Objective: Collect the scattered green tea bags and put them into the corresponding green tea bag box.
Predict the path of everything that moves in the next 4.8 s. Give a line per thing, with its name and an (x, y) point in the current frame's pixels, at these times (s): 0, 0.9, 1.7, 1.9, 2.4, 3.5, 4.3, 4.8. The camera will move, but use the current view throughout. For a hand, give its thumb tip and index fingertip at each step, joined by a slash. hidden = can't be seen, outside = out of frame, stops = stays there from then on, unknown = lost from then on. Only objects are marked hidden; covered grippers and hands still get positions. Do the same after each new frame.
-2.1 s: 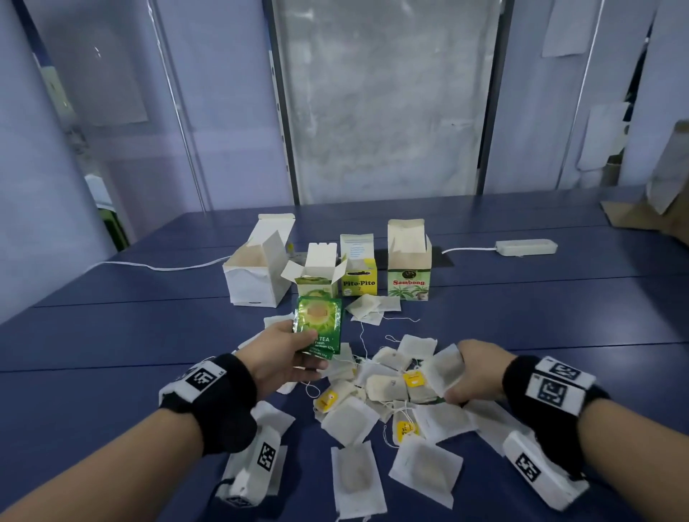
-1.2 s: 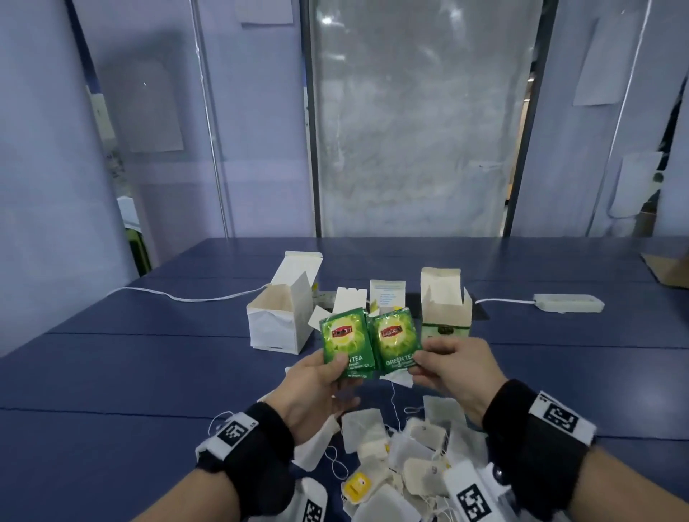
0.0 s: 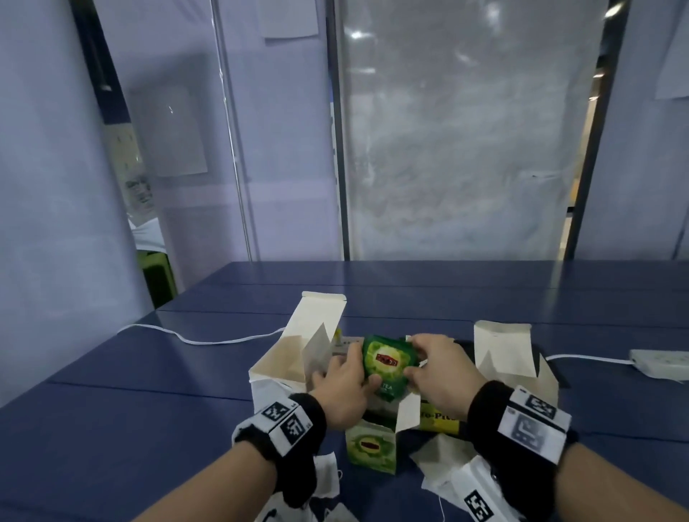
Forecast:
stack of green tea sachets: (388, 366) (378, 388) (382, 400) (384, 401) (384, 402) (386, 407) (389, 420) (385, 438)
green Lipton tea box: (374, 441) (374, 441) (374, 441) (374, 441) (374, 441) (374, 441) (381, 473) (392, 475)
left hand: (376, 371)/(365, 344) (365, 395)/(359, 378) (366, 407)/(364, 369) (370, 403)/(367, 354) (369, 405)/(371, 376) (366, 407)/(372, 405) (373, 426)/(363, 409) (353, 418)/(356, 416)
right hand: (403, 369)/(397, 354) (388, 387)/(383, 375) (404, 400)/(383, 369) (402, 403)/(386, 370) (397, 399)/(385, 371) (403, 399)/(388, 369) (419, 415)/(396, 359) (407, 433)/(386, 411)

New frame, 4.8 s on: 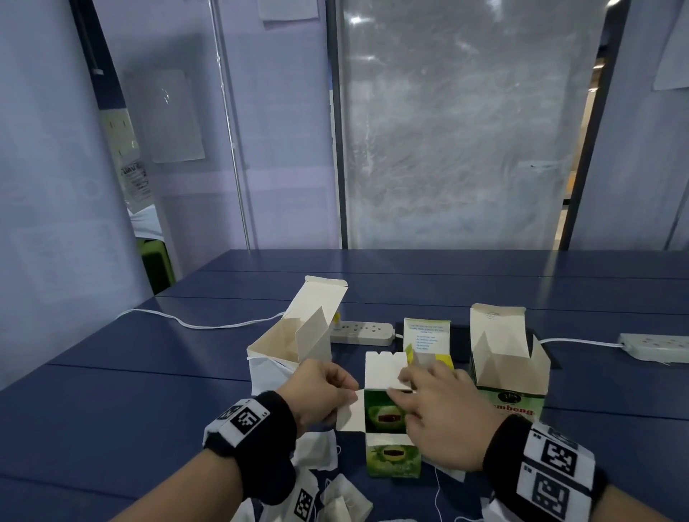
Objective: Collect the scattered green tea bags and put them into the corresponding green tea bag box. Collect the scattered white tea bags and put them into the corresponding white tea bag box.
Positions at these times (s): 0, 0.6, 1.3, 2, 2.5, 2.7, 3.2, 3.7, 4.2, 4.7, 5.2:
green Lipton tea box: (392, 444) (383, 431) (356, 397) stops
left hand: (353, 396)/(356, 393) (341, 384)/(348, 384) (352, 385)/(348, 382) outside outside outside outside outside outside outside outside
right hand: (405, 408)/(385, 388) (394, 407)/(383, 385) (460, 478)/(445, 460) outside outside outside outside outside outside outside outside

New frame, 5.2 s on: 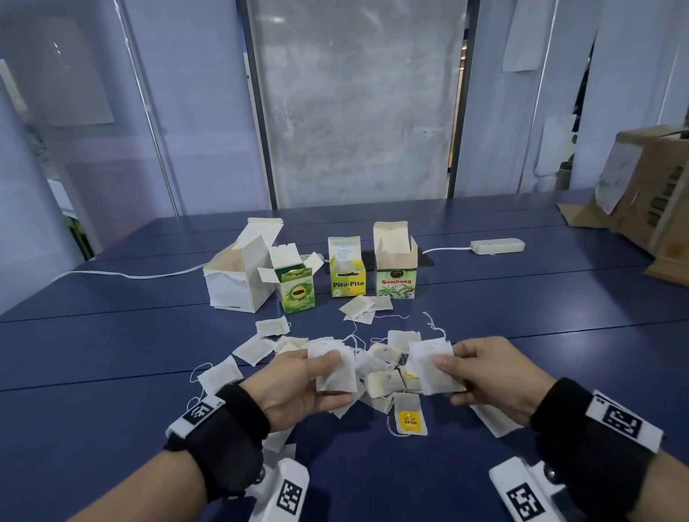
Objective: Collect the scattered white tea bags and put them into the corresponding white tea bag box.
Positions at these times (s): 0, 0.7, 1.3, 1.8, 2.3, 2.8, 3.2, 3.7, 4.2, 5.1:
bunch of white tea bags: (333, 366) (358, 366) (329, 358) (354, 366) (344, 374) (303, 340) (300, 332) (268, 316) (227, 326) (170, 346)
white tea bag: (497, 420) (497, 420) (490, 411) (417, 374) (365, 375) hidden hidden hidden hidden hidden
white tea bag: (421, 361) (421, 361) (421, 361) (422, 362) (422, 363) (422, 363) (426, 370) (444, 377) (444, 377) hidden
white tea bag: (404, 340) (404, 340) (404, 340) (404, 340) (404, 340) (404, 340) (404, 340) (404, 340) (404, 340) (322, 336)
left hand: (341, 358)/(349, 358) (372, 373)/(388, 366) (339, 370)/(341, 369) (363, 380)/(376, 366) (351, 380)/(361, 376) (309, 335)/(316, 337) (306, 333)/(310, 332) (272, 318)/(279, 317) (230, 329)/(232, 326) (170, 353)/(176, 349)
right hand: (431, 361)/(436, 370) (366, 364)/(375, 373) (496, 409)/(507, 395) (429, 372)/(430, 377) (374, 363)/(372, 371) (432, 368)/(427, 342) (433, 360)/(425, 348) (423, 341)/(425, 330) (406, 351)/(415, 333) (324, 329)/(321, 330)

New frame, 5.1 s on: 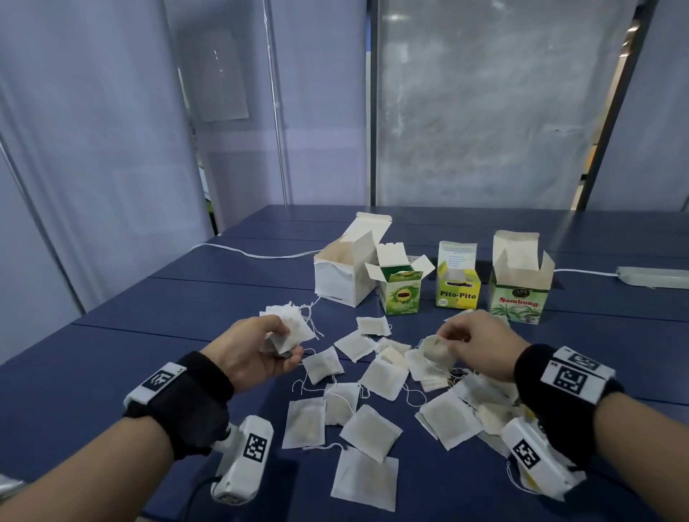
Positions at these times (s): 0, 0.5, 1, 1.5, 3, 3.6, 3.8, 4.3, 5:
bunch of white tea bags: (286, 327) (292, 332) (272, 334) (281, 346) (257, 325) (285, 329) (291, 328) (311, 334) (337, 332)
white tea bag: (341, 403) (341, 403) (341, 403) (358, 368) hidden hidden hidden hidden hidden
white tea bag: hidden hidden hidden hidden hidden hidden hidden (441, 363) (460, 345)
left hand: (288, 335)/(293, 332) (294, 339)/(298, 336) (273, 341)/(279, 339) (287, 356)/(296, 347) (264, 332)/(271, 330) (294, 336)/(301, 334) (300, 334)/(308, 333) (317, 340)/(324, 339) (344, 342)/(351, 342)
right hand: (437, 342)/(434, 342) (447, 394)/(438, 385) (344, 384)/(353, 377) (355, 344)/(352, 347) (345, 347)/(342, 339) (412, 376)/(402, 348) (404, 368)/(402, 352) (434, 382)/(415, 354) (465, 334)/(458, 321)

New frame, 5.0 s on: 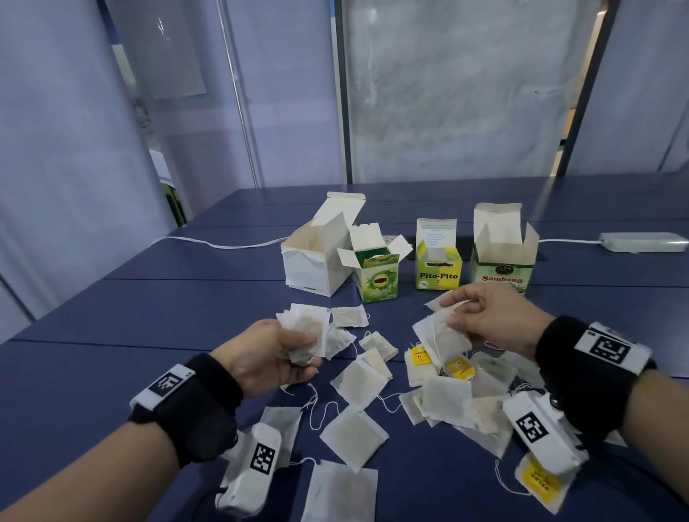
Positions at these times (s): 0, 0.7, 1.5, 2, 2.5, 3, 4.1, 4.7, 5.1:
bunch of white tea bags: (305, 332) (333, 325) (334, 327) (346, 326) (336, 319) (337, 315) (357, 320) (365, 311) (371, 311)
white tea bag: (441, 336) (527, 337) (540, 343) hidden hidden hidden hidden hidden hidden
white tea bag: hidden (493, 413) (475, 414) (500, 368) (508, 372) (508, 372) (508, 372) hidden hidden
white tea bag: hidden hidden (483, 304) (483, 304) (482, 302) (437, 340) (444, 292) (401, 302) hidden
left hand: (314, 341)/(320, 342) (341, 335)/(350, 335) (342, 335)/(348, 336) (352, 335)/(364, 338) (345, 328)/(354, 327) (347, 324)/(354, 323) (370, 330)/(376, 320) (382, 314)/(384, 296) (382, 312)/(389, 305)
right hand: (446, 321)/(439, 307) (506, 349)/(497, 327) (480, 424)/(459, 394) (495, 378)/(474, 352) (476, 316)/(469, 296) (453, 343)/(456, 344) (454, 300)/(447, 302) (413, 310)/(413, 315) (387, 316)/(390, 324)

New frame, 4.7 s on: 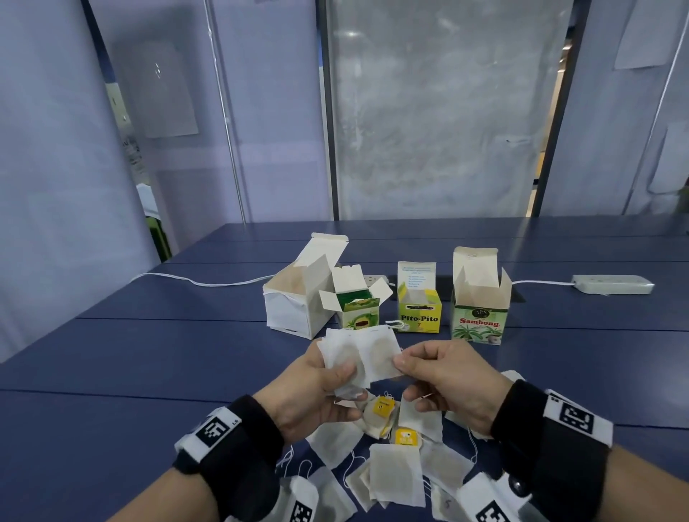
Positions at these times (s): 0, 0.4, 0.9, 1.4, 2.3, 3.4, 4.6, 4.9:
Sambong tea box: (480, 313) (480, 313) (480, 313) (477, 312) (465, 323) (450, 421) outside outside
bunch of white tea bags: (342, 361) (349, 360) (302, 310) (327, 280) (436, 248) (388, 305) (463, 434) (456, 457)
left hand: (360, 364)/(362, 344) (359, 362)/(368, 353) (310, 318)/(319, 317) (334, 281)/(344, 279) (446, 247)/(443, 242) (397, 315)/(392, 287) (482, 491)/(441, 390) (455, 504)/(421, 381)
right hand: (390, 359)/(391, 364) (365, 366)/(368, 375) (436, 310)/(427, 295) (477, 314)/(474, 290) (498, 324)/(483, 307) (461, 452)/(443, 409) (471, 458)/(477, 383) (460, 475)/(473, 447)

